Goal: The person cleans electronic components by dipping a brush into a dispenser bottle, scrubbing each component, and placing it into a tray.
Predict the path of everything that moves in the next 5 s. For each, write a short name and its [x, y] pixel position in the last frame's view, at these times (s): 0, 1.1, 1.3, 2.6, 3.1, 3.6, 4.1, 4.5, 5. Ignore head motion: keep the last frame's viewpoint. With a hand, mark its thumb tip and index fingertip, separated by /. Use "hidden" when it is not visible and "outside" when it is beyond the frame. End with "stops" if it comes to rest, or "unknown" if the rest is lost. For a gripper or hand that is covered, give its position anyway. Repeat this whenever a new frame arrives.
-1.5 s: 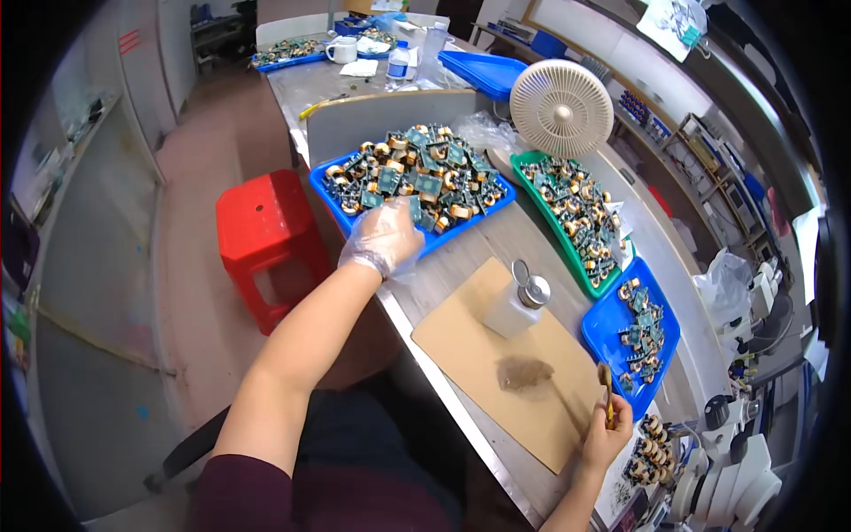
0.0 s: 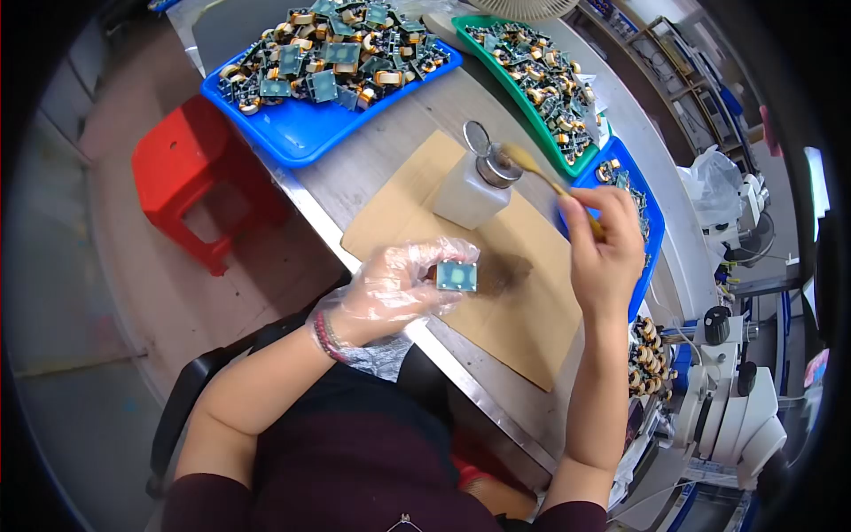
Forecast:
yellow-handled brush: [552, 186] [487, 294] [498, 294] [533, 284] [506, 287] [484, 292] [530, 292] [484, 286] [501, 297]
left hand: [460, 294]/[473, 258] [435, 282]/[462, 268] [438, 281]/[461, 268] [441, 283]/[457, 266] [442, 285]/[463, 268] [436, 282]/[457, 269] [441, 283]/[454, 266] [444, 283]/[453, 270] [445, 288]/[457, 265]
right hand: [570, 199]/[577, 200] [520, 300]/[529, 295] [520, 304]/[530, 298] [547, 288]/[555, 288] [524, 298]/[530, 292] [514, 301]/[522, 291] [539, 298]/[549, 294] [503, 292]/[512, 285] [524, 306]/[530, 301]

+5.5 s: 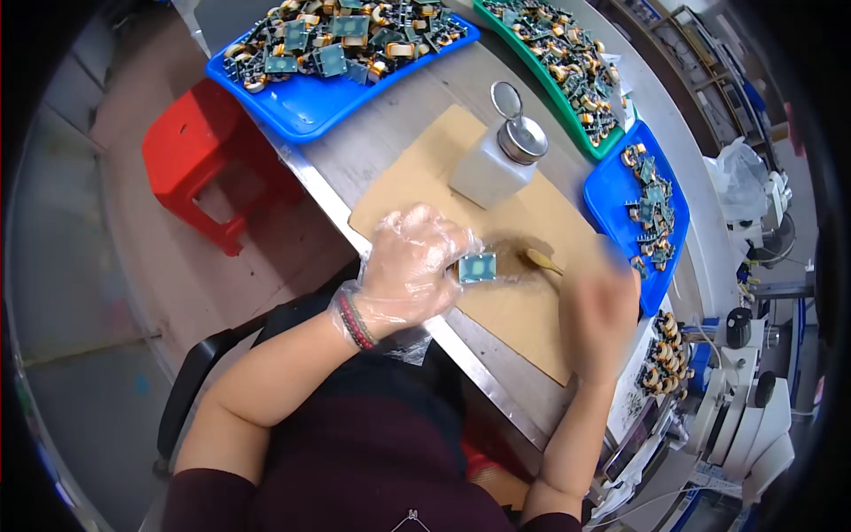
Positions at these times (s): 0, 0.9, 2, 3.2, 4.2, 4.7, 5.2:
yellow-handled brush: [553, 267] [583, 279] [593, 283] [552, 280] [515, 283] [570, 281] [517, 283]
circuit board with copper coil: [476, 267] [480, 278] [494, 272] [487, 270] stops
left hand: [454, 267]/[469, 254] [453, 275]/[483, 262] [463, 304]/[455, 289] [482, 290]/[482, 248] [461, 312]/[492, 283] [459, 315]/[493, 285] [457, 320]/[492, 288]
right hand: [576, 287]/[582, 282] [595, 290]/[604, 287] [604, 295]/[614, 292] [567, 290]/[574, 288] [535, 294]/[548, 289] [580, 287]/[591, 288] [538, 293]/[547, 290]

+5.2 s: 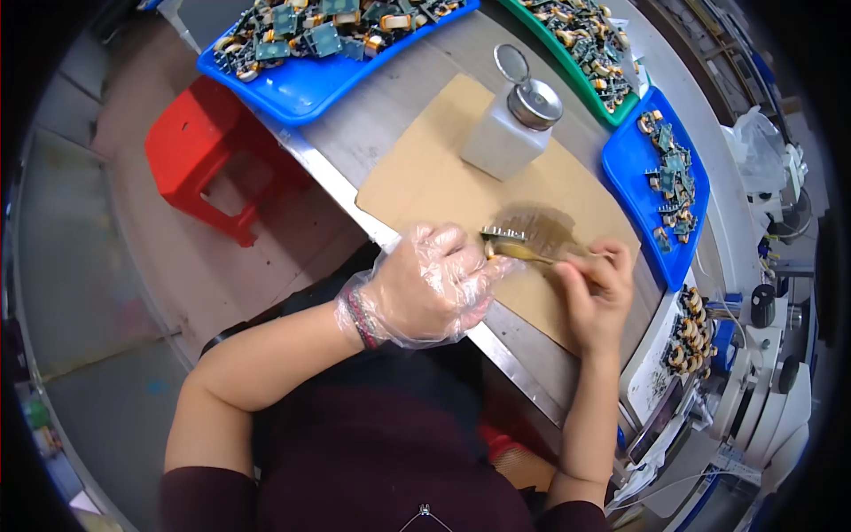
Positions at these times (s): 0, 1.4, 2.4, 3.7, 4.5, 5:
yellow-handled brush: [537, 258] [634, 275] [513, 256] [528, 257] [597, 251] [477, 246]
circuit board with copper coil: [500, 242] [508, 240] [478, 252] [482, 247] [486, 239] [493, 233]
left hand: [475, 299]/[511, 264] [517, 251]/[485, 243] [486, 275]/[478, 222] [483, 273]/[491, 225] [483, 273]/[492, 188] [436, 175]/[438, 142]
right hand: [560, 268]/[569, 264] [645, 291]/[654, 291] [544, 266]/[556, 259] [551, 265]/[561, 261] [599, 268]/[613, 255] [485, 261]/[508, 242]

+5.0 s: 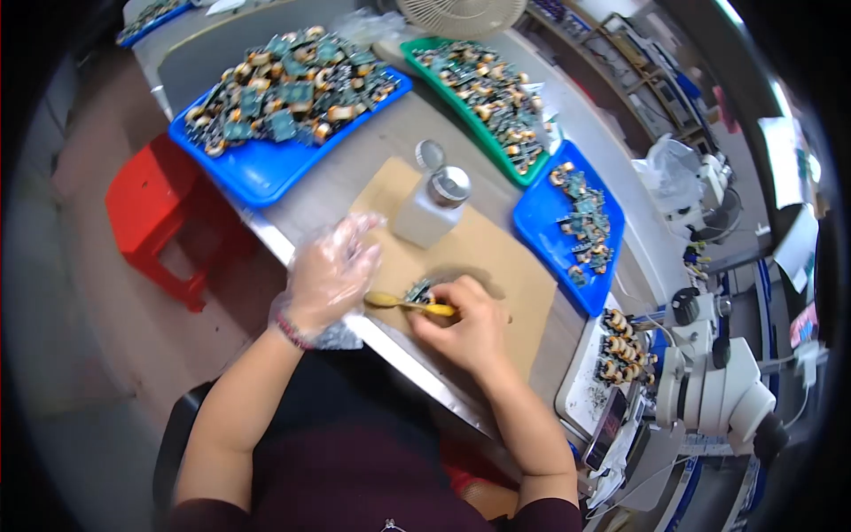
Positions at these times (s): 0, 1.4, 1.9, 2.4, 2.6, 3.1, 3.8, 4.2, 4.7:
yellow-handled brush: [410, 305] [567, 311] [568, 310] [565, 312] [565, 312] [559, 329] [555, 322] [554, 324] [396, 321]
circuit board with copper coil: [422, 293] [578, 247] stops
circuit board with copper coil: hidden [335, 194] [398, 286] [413, 296] [414, 300] [427, 306] [422, 302] [386, 302] [387, 300]
left hand: [374, 250]/[374, 222] [337, 225]/[342, 169] [399, 321]/[419, 238] [406, 311]/[406, 249] [413, 321]/[412, 256] [431, 345]/[437, 270] [425, 317]/[410, 293] [373, 307]/[363, 314] [279, 284]/[270, 295]
right hand: [418, 315]/[435, 299] [565, 322]/[569, 312] [564, 321]/[569, 313] [562, 319]/[567, 313] [563, 319]/[568, 312] [551, 330]/[554, 317] [547, 326]/[553, 313] [548, 327]/[552, 315] [399, 333]/[429, 322]

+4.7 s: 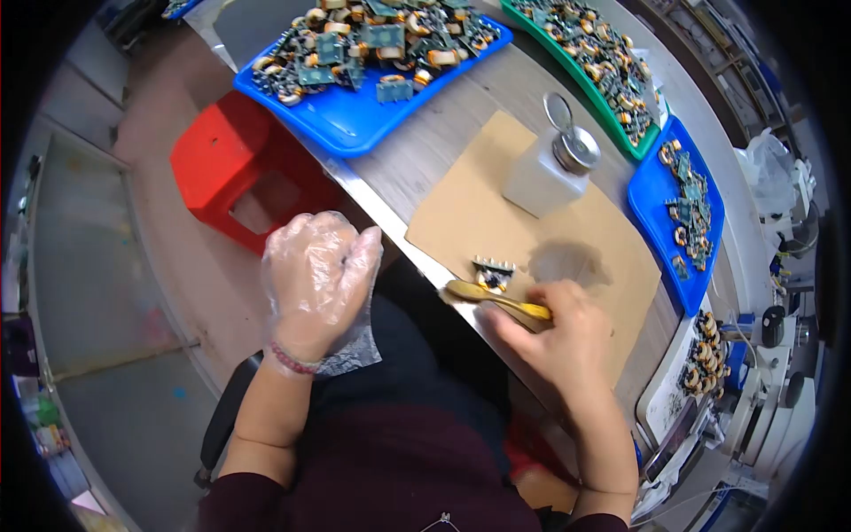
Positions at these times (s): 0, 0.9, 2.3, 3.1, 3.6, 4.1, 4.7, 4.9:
yellow-handled brush: [500, 299] [631, 248] [658, 319] [656, 228] [649, 251] [543, 292] [559, 289] [563, 285]
circuit board with copper coil: [493, 274] [645, 249] hidden hidden hidden hidden hidden hidden
circuit board with copper coil: hidden [317, 82] [524, 290] [518, 273] [519, 276] stops
left hand: [368, 248]/[356, 260] [311, 97]/[299, 77] [507, 306]/[485, 223] [489, 276]/[517, 255] [488, 276]/[517, 260] [488, 272]/[519, 264] [496, 271]/[515, 260] [501, 273]/[517, 260]
right hand: [504, 313]/[536, 303] [628, 254]/[648, 246] [650, 309]/[688, 284] [671, 241]/[670, 226] [659, 264]/[661, 252] [571, 297]/[575, 287] [577, 296]/[583, 288] [591, 295]/[597, 289]

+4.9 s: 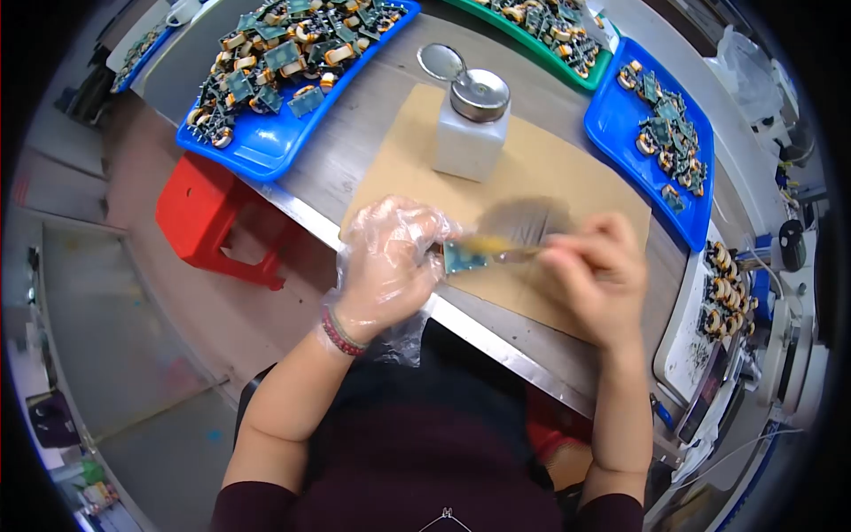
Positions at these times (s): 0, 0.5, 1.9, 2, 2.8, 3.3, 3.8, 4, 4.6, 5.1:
yellow-handled brush: [516, 249] [581, 238] [609, 231] [608, 231] [606, 232] [604, 232] [601, 232] [599, 231] [591, 175] [579, 162]
circuit board with copper coil: [463, 255] [463, 255] [488, 276] [488, 277] [503, 275] [473, 242] [472, 266] [471, 266] [485, 258] [482, 258]
left hand: [444, 252]/[455, 234] [432, 252]/[455, 235] [498, 309]/[500, 272] [498, 310]/[500, 274] [510, 312]/[510, 275] [453, 263]/[460, 240] [445, 295]/[429, 257] [474, 296]/[450, 261] [497, 291]/[466, 200] [498, 286]/[457, 194]
right hand: [552, 253]/[558, 244] [603, 245]/[606, 238] [626, 242]/[635, 237] [625, 243]/[634, 236] unknown

